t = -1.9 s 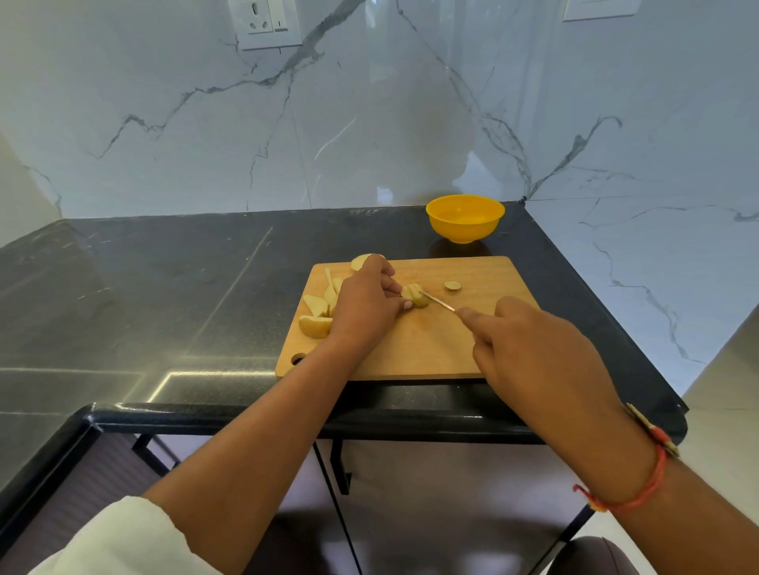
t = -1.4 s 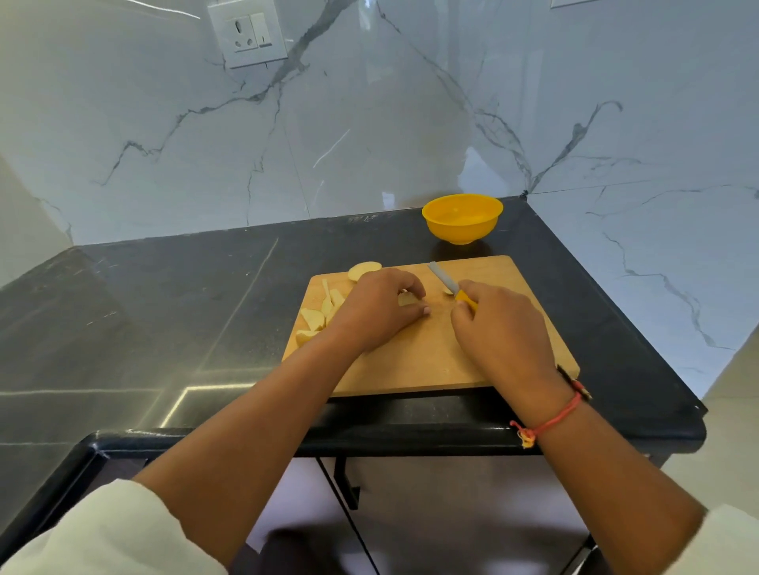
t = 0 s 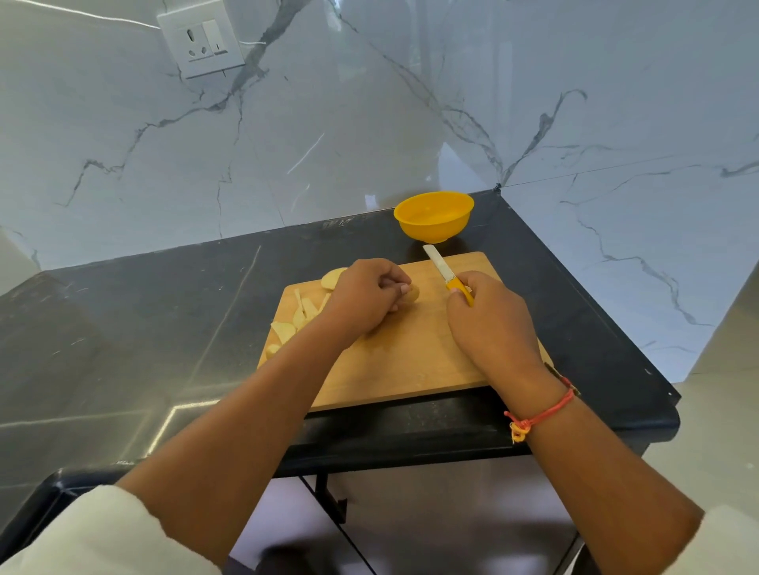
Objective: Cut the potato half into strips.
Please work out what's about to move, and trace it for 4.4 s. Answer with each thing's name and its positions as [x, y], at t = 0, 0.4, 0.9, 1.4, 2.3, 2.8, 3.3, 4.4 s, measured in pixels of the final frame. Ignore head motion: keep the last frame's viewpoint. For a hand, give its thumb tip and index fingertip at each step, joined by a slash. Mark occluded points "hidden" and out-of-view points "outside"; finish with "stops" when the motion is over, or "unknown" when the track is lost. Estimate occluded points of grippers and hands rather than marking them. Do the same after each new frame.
yellow-handled knife: [449, 276] [439, 282] [434, 286] [410, 284] [415, 288] [423, 280] [430, 279] [427, 301]
small round potato end slice: [409, 293] [400, 305] [341, 305] [282, 306] hidden hidden [287, 309] [287, 309]
round potato half: [334, 279] [334, 279] [334, 279] [334, 279] [340, 277] [374, 256] [403, 309] [397, 300]
left hand: [405, 285]/[410, 282] [393, 298]/[403, 290] [393, 288]/[393, 287] [282, 299]/[285, 301] [351, 286]/[348, 260] [372, 252]/[373, 238] [392, 301]/[395, 285] [408, 307]/[388, 280]
right hand: [457, 283]/[456, 273] [444, 288]/[446, 274] [438, 292]/[441, 276] [418, 291]/[414, 280] [421, 292]/[419, 284] [426, 287]/[426, 278] [434, 287]/[435, 277] [434, 301]/[428, 275]

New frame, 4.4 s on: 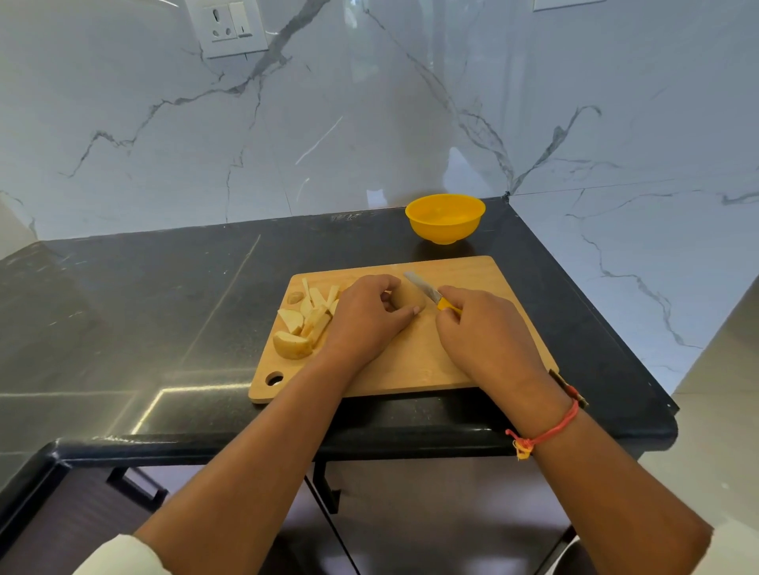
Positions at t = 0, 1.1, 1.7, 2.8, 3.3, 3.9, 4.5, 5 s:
yellow-handled knife: [438, 299] [420, 290] [430, 309] [422, 294] [419, 295] [440, 327] [416, 288] [408, 288]
right hand: [445, 299]/[440, 274] [419, 294]/[413, 283] [435, 320]/[419, 299] [425, 292]/[417, 274] [419, 303]/[418, 297] [455, 347]/[439, 321] [418, 293]/[416, 276] [410, 297]/[407, 284]

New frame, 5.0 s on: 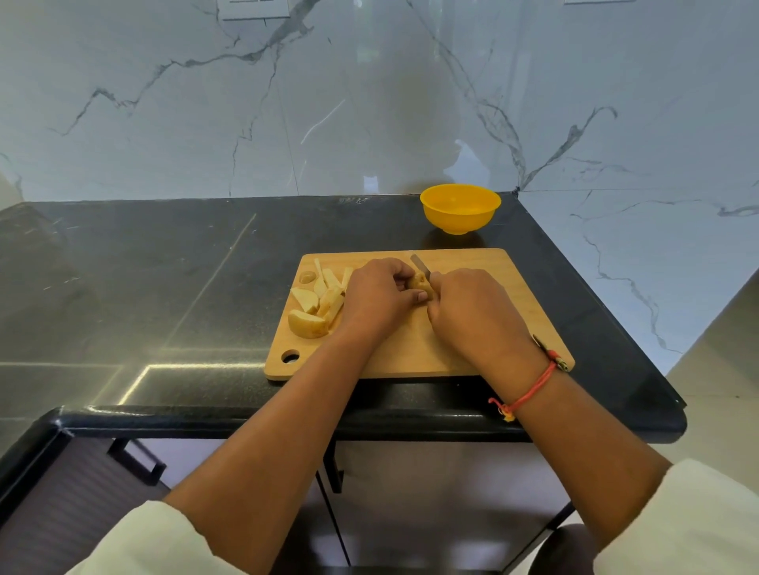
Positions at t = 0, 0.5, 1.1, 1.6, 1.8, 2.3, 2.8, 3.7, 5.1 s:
yellow-handled knife: [427, 274] [435, 295] [455, 296] [423, 274] [418, 274] [418, 270] [418, 272] [451, 315] [418, 283]
right hand: [430, 283]/[424, 271] [442, 310]/[431, 293] [463, 303]/[448, 274] [432, 279]/[426, 261] [422, 280]/[418, 266] [428, 282]/[426, 253] [431, 284]/[423, 258] [468, 338]/[446, 295] [434, 302]/[428, 288]

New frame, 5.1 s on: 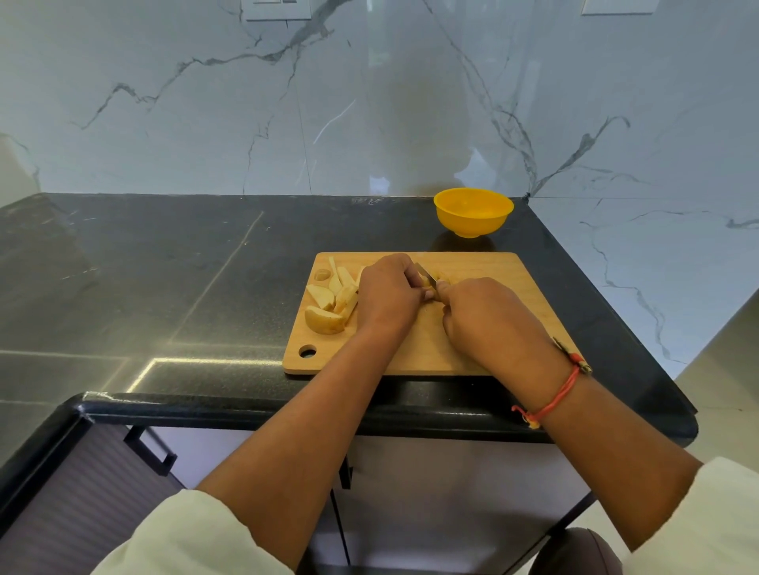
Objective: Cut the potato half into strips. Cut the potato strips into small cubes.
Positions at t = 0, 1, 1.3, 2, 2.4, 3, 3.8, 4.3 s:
yellow-handled knife: [433, 283] [450, 308] [460, 315] [478, 268] [471, 277] [451, 287] stops
round potato half: [432, 287] [439, 286] [439, 285] [438, 284] [408, 276] [381, 275] stops
thick potato wedge: [324, 320] [324, 320] [324, 320] [324, 320] [324, 320] [324, 320] [325, 316] [379, 288]
left hand: [430, 288]/[425, 286] [428, 287]/[423, 288] [430, 289]/[423, 285] [460, 296]/[450, 268] [425, 286]/[421, 269] [365, 263]/[361, 263] [339, 327]/[335, 309] [388, 297]/[386, 281]
right hand: [449, 303]/[442, 289] [472, 352]/[448, 300] [488, 361]/[462, 304] [481, 280]/[483, 253] [472, 287]/[473, 261] [458, 294]/[454, 269] stops

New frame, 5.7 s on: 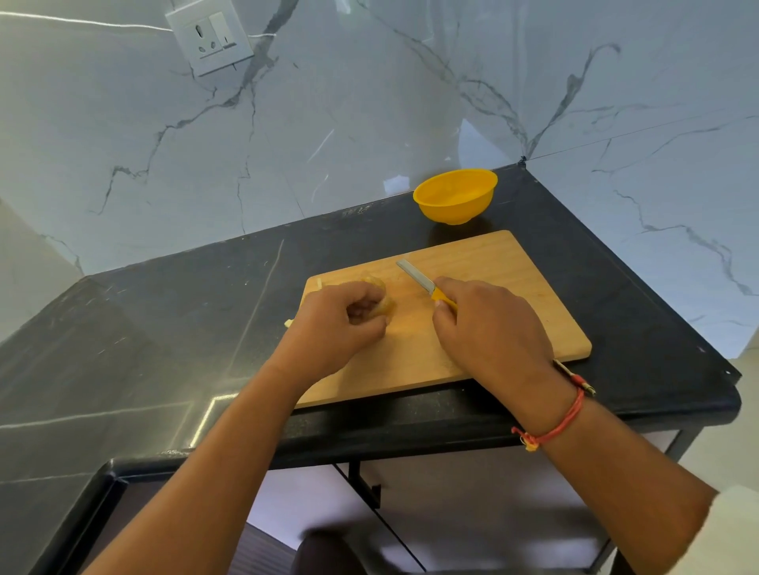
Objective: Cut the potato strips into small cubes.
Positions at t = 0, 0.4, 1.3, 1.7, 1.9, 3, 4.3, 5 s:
yellow-handled knife: [431, 288] [433, 287] [446, 283] [442, 284] [436, 281] [444, 293] [470, 269] [479, 266]
thick potato wedge: [378, 308] [388, 291] [431, 295] [434, 297] [433, 297] [431, 298] [419, 290] [434, 287]
left hand: [385, 316]/[385, 295] [389, 292]/[387, 272] [428, 288]/[430, 278] [431, 287]/[425, 275] [431, 287]/[428, 277] [433, 287]/[426, 279] [400, 288]/[407, 278] [445, 288]/[458, 261]
right hand: [435, 292]/[435, 267] [437, 290]/[440, 262] [453, 284]/[448, 259] [446, 285]/[443, 263] [439, 284]/[436, 267] [467, 342]/[454, 301] [479, 273]/[472, 275] [485, 269]/[482, 268]

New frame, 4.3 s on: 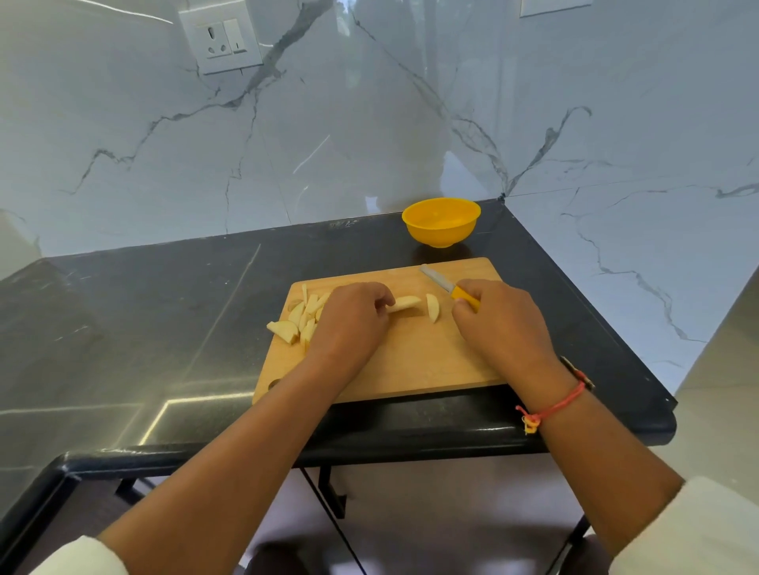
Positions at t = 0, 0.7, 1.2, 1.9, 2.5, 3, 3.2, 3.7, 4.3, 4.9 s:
yellow-handled knife: [453, 289] [461, 288] [458, 290] [445, 290] [452, 304] [443, 287] [437, 288] [445, 305] [434, 287] [434, 300]
thick potato wedge: [404, 305] [418, 303] [338, 326] stops
short potato strip: [433, 307] [433, 307] [415, 292] [429, 289] stops
left hand: [385, 301]/[393, 292] [428, 305]/[441, 281] [423, 287]/[420, 277] [424, 285]/[422, 274] [426, 284]/[423, 275] [426, 288]/[414, 264] [424, 288]/[414, 268] [426, 288]/[413, 272] [418, 287]/[410, 270] [417, 288]/[410, 271]
right hand: [461, 294]/[454, 296] [467, 291]/[463, 290] [463, 290]/[460, 269] [447, 294]/[443, 269] [459, 320]/[450, 286] [442, 289]/[438, 262] [436, 290]/[433, 266] [445, 318]/[439, 286] [434, 290]/[430, 264] [435, 312]/[428, 282]

